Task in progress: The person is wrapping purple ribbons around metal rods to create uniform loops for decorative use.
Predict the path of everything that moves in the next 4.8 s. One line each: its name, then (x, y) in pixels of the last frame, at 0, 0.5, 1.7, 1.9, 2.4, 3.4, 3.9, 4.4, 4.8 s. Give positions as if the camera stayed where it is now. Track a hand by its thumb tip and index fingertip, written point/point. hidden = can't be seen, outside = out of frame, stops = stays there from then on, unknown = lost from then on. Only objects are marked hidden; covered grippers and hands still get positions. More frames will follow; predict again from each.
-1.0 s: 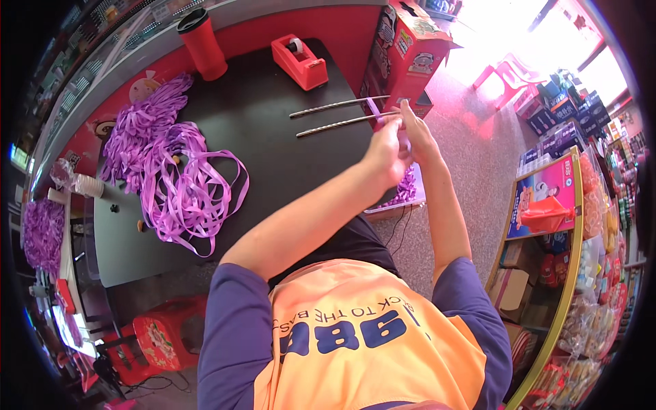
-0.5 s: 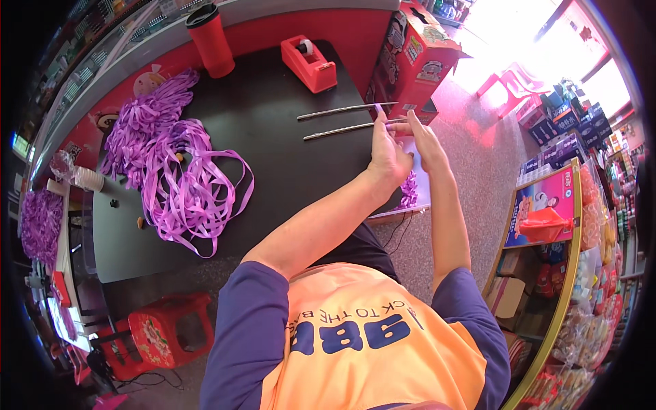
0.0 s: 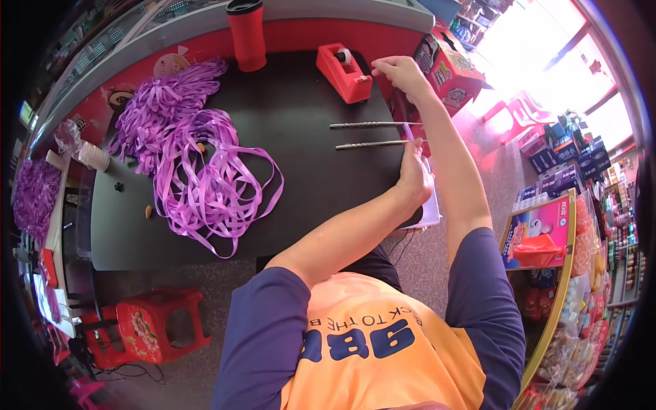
piece of clear tape: hidden (353, 64) (355, 72) (361, 74) (437, 135) (445, 141) (406, 127) (406, 129) hidden
left hand: (417, 137)/(423, 137) (421, 135)/(440, 136) (419, 139)/(436, 140) (419, 138)/(437, 142) (434, 150)/(419, 141) (437, 154)/(414, 136) (437, 159)/(415, 137) (438, 159)/(413, 137) (437, 161)/(419, 138)
right hand: (377, 60)/(375, 63) (355, 61)/(359, 69) (366, 83)/(367, 88) (368, 89)/(375, 90) (443, 122)/(437, 145) (450, 147)/(447, 144) (407, 125)/(409, 128) (407, 131)/(412, 133) (425, 125)/(420, 125)

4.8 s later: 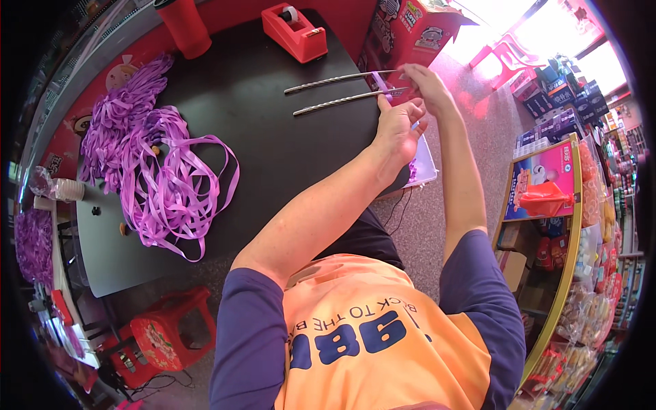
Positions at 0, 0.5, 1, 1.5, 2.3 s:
right hand: (400, 73)/(395, 74) (400, 98)/(384, 79) (402, 95)/(378, 80) (402, 98)/(374, 79) (387, 75)/(383, 79)

